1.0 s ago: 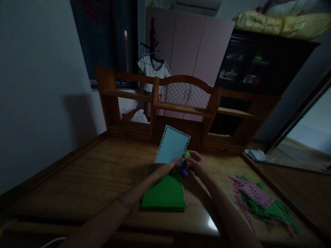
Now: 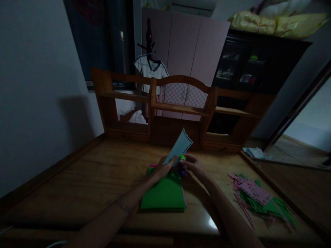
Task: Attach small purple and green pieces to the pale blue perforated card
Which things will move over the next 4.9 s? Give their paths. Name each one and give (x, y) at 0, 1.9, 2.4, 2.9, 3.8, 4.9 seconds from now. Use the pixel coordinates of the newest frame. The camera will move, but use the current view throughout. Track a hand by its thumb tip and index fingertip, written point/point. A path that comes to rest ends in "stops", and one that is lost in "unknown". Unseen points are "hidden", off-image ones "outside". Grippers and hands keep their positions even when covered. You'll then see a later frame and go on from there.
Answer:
pale blue perforated card: (179, 147) hidden (179, 150) (182, 149) (171, 142) (170, 141)
small green craft punch: (182, 158) (183, 160) (184, 160) (183, 160) (182, 159) (189, 154)
right hand: (183, 162)/(182, 158) (183, 161)/(180, 160) (183, 161)/(181, 160) (182, 160)/(181, 161) (183, 160)/(181, 159) (192, 151)/(187, 154)

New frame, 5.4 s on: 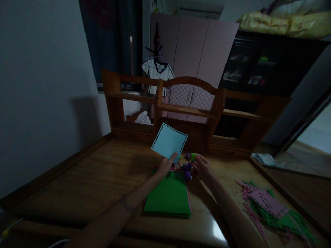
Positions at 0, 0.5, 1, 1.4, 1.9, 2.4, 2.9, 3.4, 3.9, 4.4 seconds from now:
pale blue perforated card: (170, 143) (172, 142) (175, 142) (174, 143) (178, 144) (180, 144) (182, 146) (183, 146) (185, 149) (184, 151)
small green craft punch: (193, 157) (192, 157) (191, 158) (189, 159) (191, 158) (188, 160) (188, 162) stops
right hand: (196, 156)/(192, 155) (192, 160)/(191, 156) (190, 162)/(189, 158) (189, 165)/(188, 158) (190, 160)/(189, 158) (188, 163)/(187, 161) (188, 164)/(186, 162) stops

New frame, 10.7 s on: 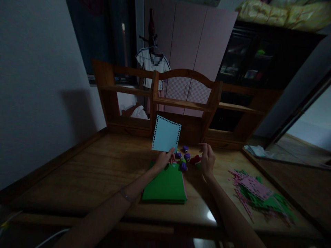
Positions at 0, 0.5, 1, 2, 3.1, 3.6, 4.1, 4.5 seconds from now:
pale blue perforated card: hidden (164, 135) (164, 135) (164, 134) (156, 134) (162, 135) (167, 135) (167, 136)
right hand: (206, 147)/(200, 145) (209, 147)/(200, 147) (207, 147)/(198, 148) (207, 147)/(198, 148) (204, 147)/(195, 152) (182, 157)/(179, 152) (177, 161)/(176, 155) (178, 160)/(178, 156)

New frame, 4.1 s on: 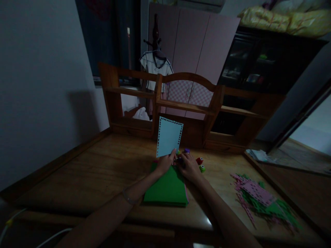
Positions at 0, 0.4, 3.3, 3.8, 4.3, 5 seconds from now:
pale blue perforated card: (170, 137) (170, 138) (175, 144) (176, 141) stops
small purple craft punch: (180, 159) (181, 161) (186, 153) (186, 153) (185, 155) (185, 156)
left hand: (175, 150)/(175, 160) (176, 151)/(175, 160) (182, 154)/(182, 159) (181, 155)/(179, 158) (181, 156)/(181, 153) (182, 158)/(182, 158)
right hand: (179, 164)/(178, 157) (180, 162)/(180, 158) (188, 154)/(187, 150) (187, 155)/(186, 150) (185, 157)/(185, 152) (184, 158)/(185, 154)

